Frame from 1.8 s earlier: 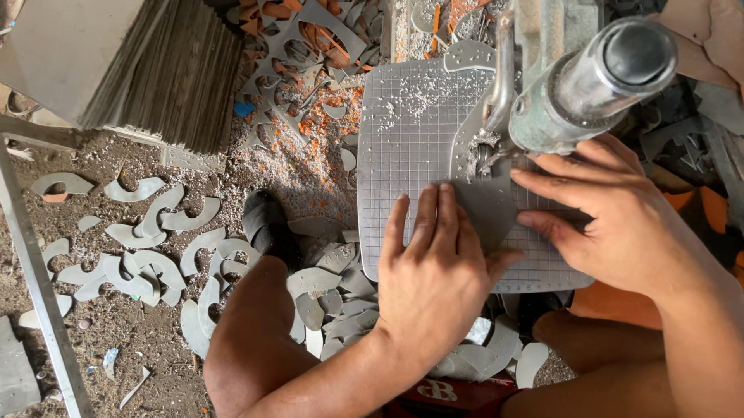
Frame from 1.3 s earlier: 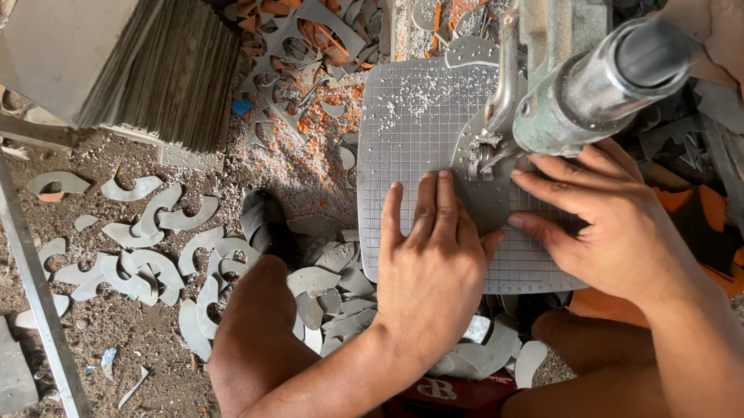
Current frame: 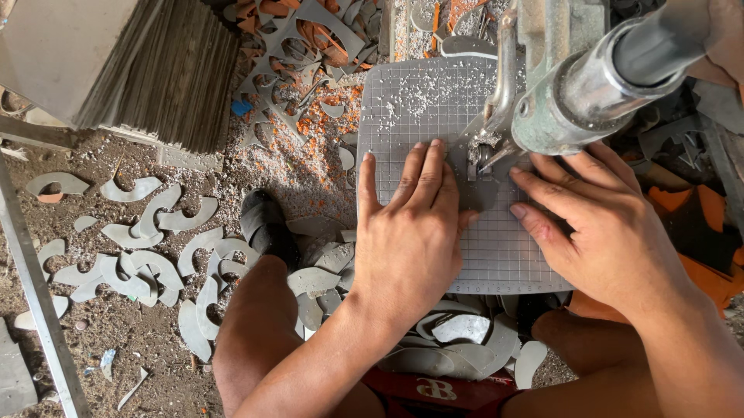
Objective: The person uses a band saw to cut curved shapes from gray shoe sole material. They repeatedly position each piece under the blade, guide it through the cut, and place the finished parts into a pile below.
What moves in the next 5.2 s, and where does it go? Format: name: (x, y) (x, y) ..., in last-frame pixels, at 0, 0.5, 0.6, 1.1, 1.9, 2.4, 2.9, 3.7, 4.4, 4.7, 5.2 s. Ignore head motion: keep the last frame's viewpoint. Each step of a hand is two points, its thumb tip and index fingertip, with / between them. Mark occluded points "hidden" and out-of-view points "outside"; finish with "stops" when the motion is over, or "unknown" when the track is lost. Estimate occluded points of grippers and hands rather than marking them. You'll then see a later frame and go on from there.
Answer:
gray curved sole piece with beige underside: (467, 176) (463, 169) (461, 168) (458, 158) (454, 142) (454, 133) (453, 91) hidden hidden (179, 308) (179, 308)
gray curved sole piece: hidden hidden hidden hidden hidden hidden hidden hidden (435, 348) (502, 249) (688, 202)
left hand: (467, 215)/(442, 165) (458, 206)/(443, 159) (458, 200)/(443, 153) (459, 193)/(446, 144) (457, 174)/(446, 133) (456, 168)/(445, 128) (453, 113)/(450, 105) (164, 219)/(105, 208) (234, 188)/(202, 166) (410, 253)/(401, 231) (467, 261)/(443, 222)
right hand: (519, 213)/(519, 175) (517, 215)/(521, 173) (517, 212)/(522, 173) (512, 210)/(520, 176) (511, 211)/(521, 179) (522, 209)/(529, 180) (518, 188)/(524, 141) (570, 248)/(578, 236) (456, 341)/(437, 296) (555, 251)/(552, 225) (591, 253)/(603, 223)

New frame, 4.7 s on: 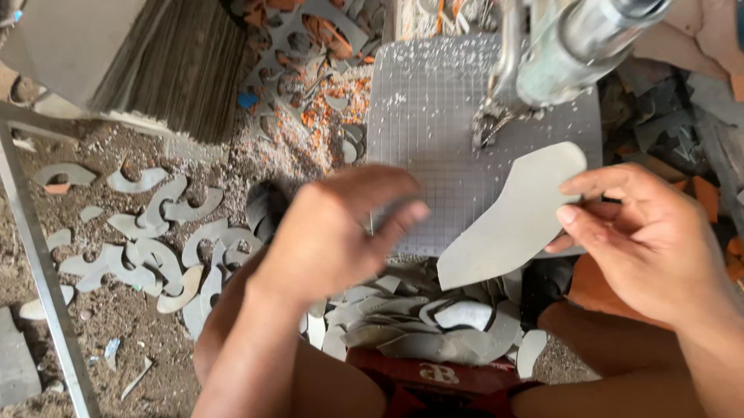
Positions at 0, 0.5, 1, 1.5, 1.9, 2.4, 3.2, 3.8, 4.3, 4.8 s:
gray curved sole piece: (511, 218) (703, 155) (494, 180) (473, 162) (477, 160) (484, 158) (490, 150) (491, 151) (491, 151) (482, 158)
left hand: (424, 213)/(415, 193) (482, 220)/(458, 182) (451, 241)/(437, 190) (435, 180)/(429, 124) (439, 173)/(435, 114) (452, 186)/(434, 131) (474, 188)/(446, 143) (500, 182)/(467, 154) (466, 208)/(462, 148) (441, 208)/(439, 173)
right hand: (566, 218)/(563, 193) (604, 212)/(617, 181) (536, 203)/(535, 164) (522, 217)/(522, 187) (525, 212)/(524, 184) (545, 186)/(557, 159) (554, 147)/(583, 102) (580, 84)/(591, 85) (549, 137)/(556, 120) (516, 179)/(530, 145)

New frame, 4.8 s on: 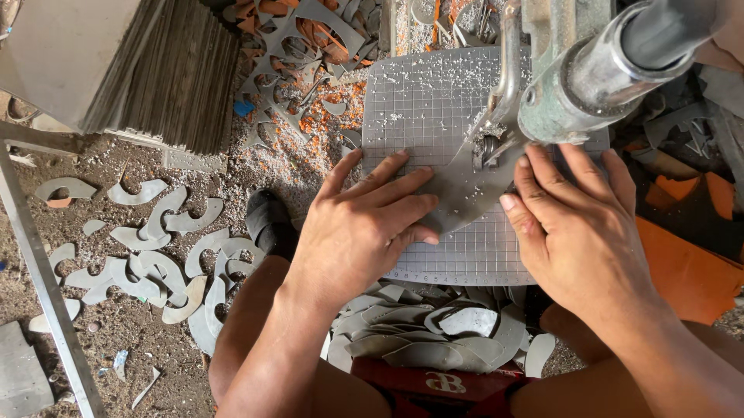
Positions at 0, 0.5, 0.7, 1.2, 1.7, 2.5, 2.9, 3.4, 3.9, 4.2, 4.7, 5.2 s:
gray curved sole piece: (471, 186) (476, 184) (478, 184) (479, 183) (481, 179) (476, 175) (471, 168) (468, 162) (460, 148) (456, 137) (452, 124) (447, 115)
left hand: (432, 238)/(428, 203) (470, 249)/(457, 210) (481, 246)/(466, 212) (491, 237)/(474, 202) (510, 226)/(486, 195) (446, 219)/(449, 169) (456, 219)/(454, 169) (457, 217)/(452, 167) (456, 216)/(454, 165) (456, 215)/(456, 163) stops
right hand: (506, 205)/(519, 170) (508, 188)/(521, 157) (510, 179)/(517, 156) (515, 172)/(517, 148) (520, 175)/(521, 148) (477, 225)/(517, 201) (489, 212)/(524, 198) (497, 202)/(527, 189) (504, 183)/(526, 169) (508, 176)/(528, 163) (507, 166)/(529, 156) (510, 153)/(523, 142)

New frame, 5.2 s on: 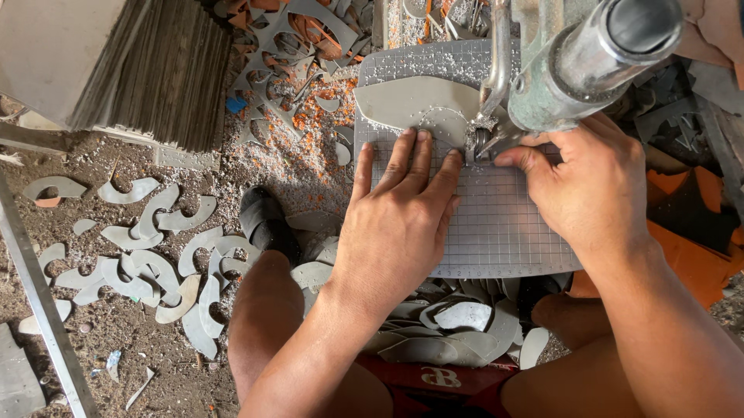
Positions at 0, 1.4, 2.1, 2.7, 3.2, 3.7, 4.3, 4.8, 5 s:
gray curved sole piece: (442, 104) (462, 36) (453, 268) hidden hidden (183, 263) stops
gray sole piece with rough white edges: (463, 316) (463, 316) (463, 316) (445, 315) (423, 350) (457, 194) (455, 181) stops
left hand: (450, 200)/(450, 153) (440, 162)/(432, 153) (446, 315)/(446, 250) (120, 298)/(77, 297) (183, 218)/(168, 195) (426, 239)/(419, 196) (424, 202)/(406, 164) stops
right hand: (504, 145)/(517, 133) (530, 87)/(550, 61) (515, 292)/(531, 254) (460, 324)/(446, 298) (454, 354)/(424, 305) (528, 250)/(533, 216) (516, 238)/(510, 210) (516, 226)/(515, 200) (513, 220)/(513, 198)

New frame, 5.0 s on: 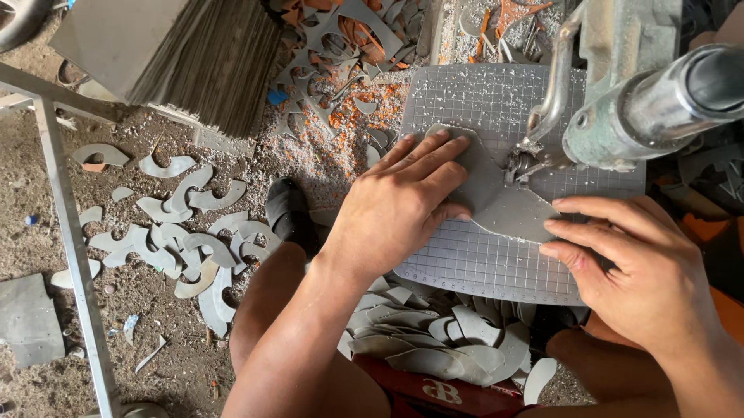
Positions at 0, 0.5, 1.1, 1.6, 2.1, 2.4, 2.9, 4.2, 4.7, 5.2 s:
gray sole piece with rough white edges: (494, 195) (498, 192) (509, 190) (513, 187) (516, 186) (517, 187) (500, 187) (513, 185) (514, 186) (519, 183)
left hand: (467, 216)/(454, 176) (474, 217)/(461, 169) (486, 215)/(464, 173) (502, 220)/(473, 182) (515, 216)/(482, 188) (521, 212)/(485, 190) (446, 228)/(462, 189) (499, 256)/(492, 210) (520, 251)/(506, 209) (543, 241)/(520, 208)
right hand: (549, 244)/(553, 222) (564, 229)/(570, 210) (583, 214)/(582, 199) (599, 183)/(612, 169) (610, 162)/(620, 152) (618, 140)/(626, 133) (535, 216)/(555, 192) (545, 195)/(559, 168) (549, 185)/(555, 164) (557, 172)/(558, 154)

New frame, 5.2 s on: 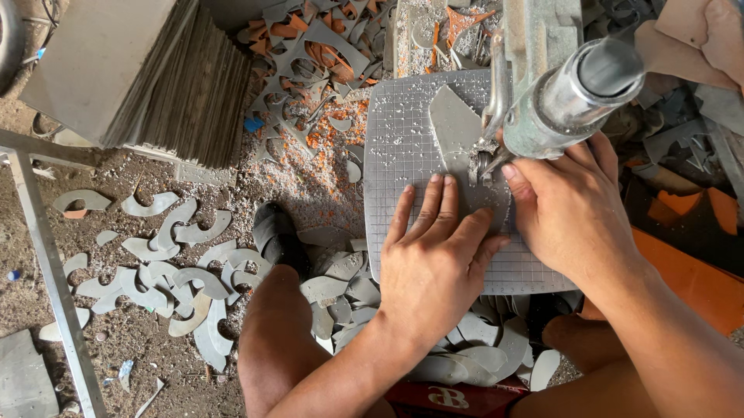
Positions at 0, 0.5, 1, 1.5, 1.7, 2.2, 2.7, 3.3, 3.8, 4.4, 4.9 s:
gray sole piece with rough white edges: (479, 188) (473, 193) (464, 183) (461, 177) (458, 172) (453, 159) (448, 143) (442, 132) (438, 117) (246, 134) hidden
left hand: (504, 241)/(479, 213) (455, 241)/(460, 201) (428, 233)/(450, 189) (423, 239)/(452, 173) (427, 234)/(448, 167) (430, 232)/(452, 165) (433, 231)/(451, 161) (432, 226)/(450, 153) (436, 223)/(446, 151) (258, 180)/(201, 154) (182, 255)/(141, 246)
right hand: (510, 174)/(509, 157) (479, 250)/(508, 221) (489, 233)/(504, 204) (494, 221)/(510, 197) (499, 214)/(512, 195) (504, 208)/(518, 191) (509, 194)/(522, 183) (503, 176)/(510, 160) (532, 156)/(534, 146) (619, 146)/(639, 127) (453, 327)/(459, 304)

